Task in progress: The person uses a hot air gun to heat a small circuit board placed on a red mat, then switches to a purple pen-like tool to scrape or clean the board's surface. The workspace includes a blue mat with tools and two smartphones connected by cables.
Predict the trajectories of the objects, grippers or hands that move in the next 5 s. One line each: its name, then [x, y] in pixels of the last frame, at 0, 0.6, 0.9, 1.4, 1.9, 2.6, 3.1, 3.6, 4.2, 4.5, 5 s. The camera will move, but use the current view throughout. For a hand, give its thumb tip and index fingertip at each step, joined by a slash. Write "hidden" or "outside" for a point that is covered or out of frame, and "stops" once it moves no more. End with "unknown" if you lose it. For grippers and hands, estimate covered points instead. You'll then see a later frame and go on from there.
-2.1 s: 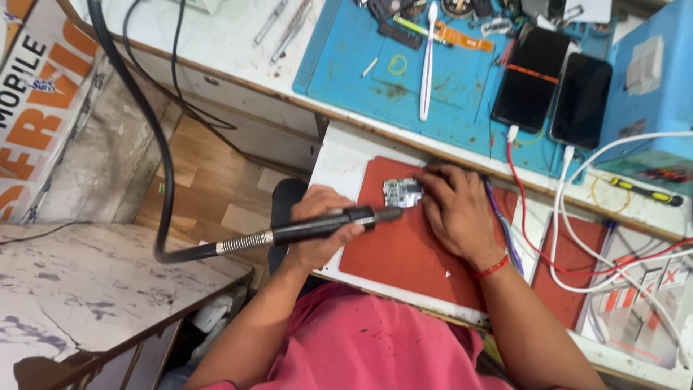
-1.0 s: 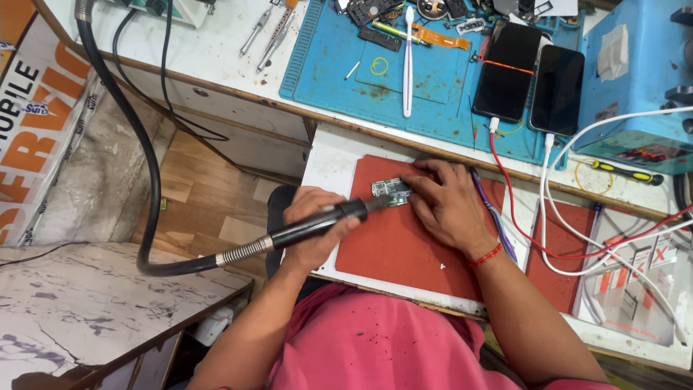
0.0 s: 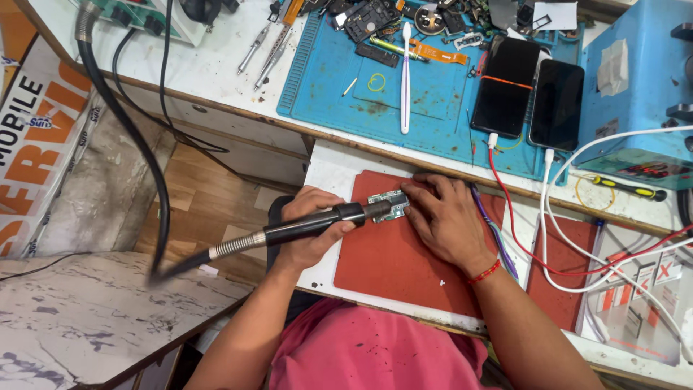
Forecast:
black hot air gun: [323, 221] [313, 213] [311, 216] [309, 220] [307, 219] [305, 220] [301, 220] [306, 219] [315, 228] [323, 230] [322, 228]
left hand: [354, 227]/[340, 206] [345, 208]/[327, 194] [340, 210]/[328, 202] [339, 211]/[323, 200] [342, 212]/[326, 201] [336, 211]/[319, 198] [334, 214]/[319, 199] [339, 214]/[324, 199] [349, 229]/[335, 211] [356, 235]/[346, 219] [356, 229]/[342, 215]
right hand: [408, 211]/[405, 185] [408, 208]/[402, 185] [406, 218]/[398, 187] [399, 220]/[397, 188] [404, 215]/[401, 182] [412, 207]/[409, 179] [429, 349]/[420, 337] [425, 366]/[405, 338] [422, 213]/[432, 185] [421, 206]/[419, 179] [416, 204]/[410, 182]

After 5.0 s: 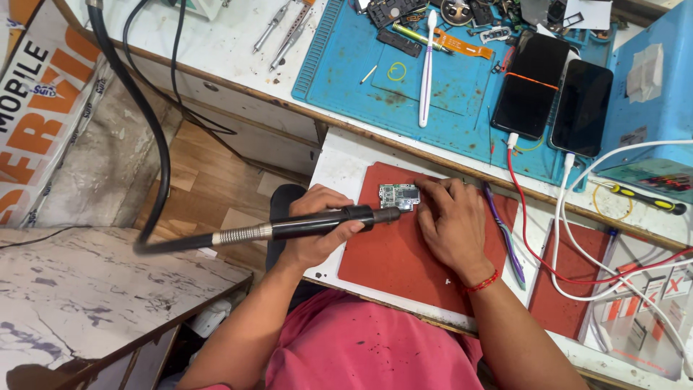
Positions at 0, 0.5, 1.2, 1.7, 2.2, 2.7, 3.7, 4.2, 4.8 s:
black hot air gun: [327, 222] [322, 219] [314, 213] [316, 212] [318, 215] [320, 214] [326, 223] [320, 221] [311, 214]
left hand: [362, 226]/[348, 210] [354, 217]/[343, 206] [345, 208]/[335, 197] [346, 207]/[336, 194] [351, 209]/[338, 200] [355, 211]/[342, 200] [361, 225]/[350, 211] [354, 221]/[343, 204] [344, 207]/[335, 196]

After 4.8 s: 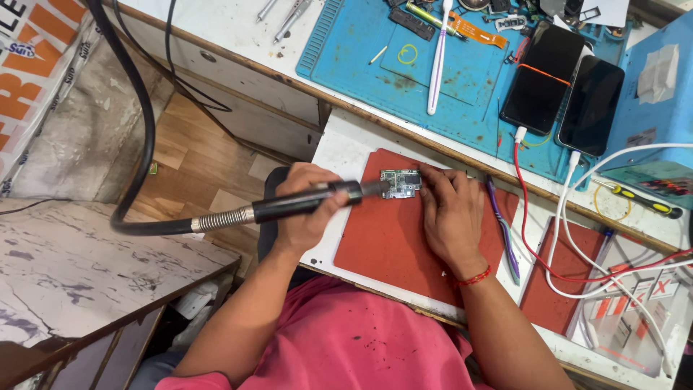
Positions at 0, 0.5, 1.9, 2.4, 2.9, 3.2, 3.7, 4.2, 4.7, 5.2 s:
black hot air gun: [312, 202] [315, 203] [327, 210] [327, 205] [325, 202] [318, 206] [322, 204] [319, 203] [315, 199] [318, 196]
left hand: [347, 196]/[338, 184] [350, 198]/[336, 184] [364, 219]/[348, 193] [366, 215]/[349, 189] [364, 203]/[343, 180] [357, 210]/[342, 188] [362, 205]/[346, 194] [354, 204]/[341, 191] [355, 195]/[338, 183] [355, 193]/[335, 177]
right hand: [423, 190]/[420, 168] [420, 191]/[420, 168] [418, 199]/[420, 175] [409, 202]/[412, 179] [410, 196]/[419, 175] [404, 202]/[419, 185] [424, 194]/[424, 171] [412, 203]/[412, 168] [418, 203]/[412, 172] [424, 197]/[430, 165]

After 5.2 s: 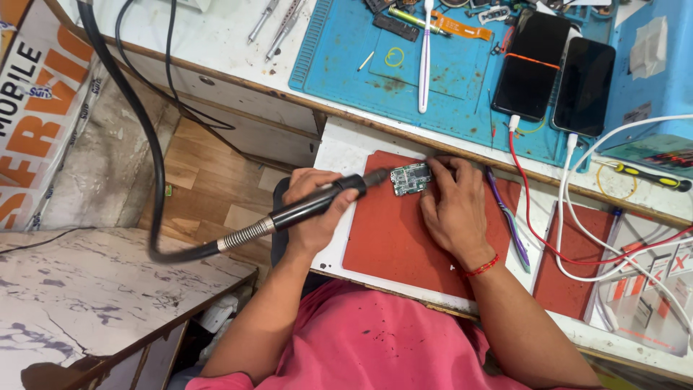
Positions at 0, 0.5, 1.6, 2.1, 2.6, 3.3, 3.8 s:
black hot air gun: [323, 200] [332, 213] [321, 206] [333, 205] [328, 189] [320, 192] [332, 187]
left hand: [357, 194]/[338, 180] [364, 207]/[346, 194] [361, 204]/[341, 187] [371, 206]/[351, 183] [359, 184]/[342, 166] [344, 179]/[329, 166] [359, 183]/[342, 171]
right hand: [427, 191]/[430, 159] [423, 186]/[426, 164] [418, 191]/[423, 166] [418, 194]/[419, 167] [441, 217]/[444, 232] [421, 248]/[433, 243] [422, 184]/[418, 160]

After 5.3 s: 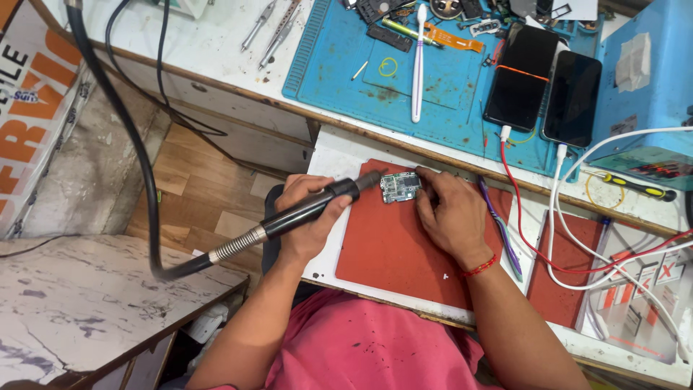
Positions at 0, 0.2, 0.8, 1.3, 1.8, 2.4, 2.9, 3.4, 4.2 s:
black hot air gun: [315, 206] [315, 207] [334, 236] [316, 179] outside outside stops
small circuit board: [401, 186] [400, 185] [389, 181] [389, 181] [389, 181] [389, 181] [392, 194] [388, 196] [386, 197]
purple toothbrush: [500, 226] [500, 226] [500, 226] [500, 226] [500, 226] [534, 241] [435, 229] [394, 202] [398, 199]
left hand: [350, 198]/[332, 187] [347, 198]/[330, 185] [379, 238]/[359, 203] [276, 191]/[284, 176] outside [288, 101]/[286, 107] [384, 218]/[377, 181] [386, 221]/[369, 191] [383, 223]/[364, 186]
right hand: [420, 190]/[419, 170] [419, 190]/[418, 171] [376, 233]/[373, 198] [430, 201]/[452, 165] [473, 235]/[494, 222] [486, 248]/[505, 234] [416, 252]/[417, 228] [424, 249]/[407, 210] [432, 245]/[410, 211]

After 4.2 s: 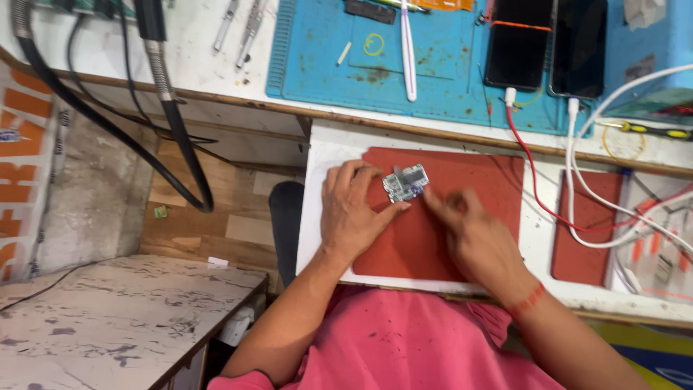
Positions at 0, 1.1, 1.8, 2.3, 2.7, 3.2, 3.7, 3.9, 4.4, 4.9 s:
small circuit board: [405, 183] [406, 181] [403, 170] [405, 174] [404, 182] [410, 201] [410, 201] [410, 201] [407, 195] [405, 191]
purple toothbrush: [422, 193] [497, 183] [466, 163] [462, 152] [427, 187] [561, 200] outside outside [588, 269] [474, 213]
left hand: [405, 208]/[379, 174] [401, 203]/[378, 182] [401, 194]/[379, 173] [402, 202]/[376, 173] [401, 204]/[380, 176] [418, 209]/[382, 157] [421, 371]/[364, 217] [436, 324]/[380, 202] [395, 335]/[355, 219] [409, 215]/[391, 176]
right hand: [458, 221]/[430, 190] [454, 223]/[437, 188] [452, 223]/[428, 185] [449, 220]/[421, 185] [440, 225]/[414, 194] [480, 230]/[488, 201] [630, 242]/[638, 221] [678, 249]/[678, 233] [582, 226]/[573, 232] [459, 210]/[452, 175]

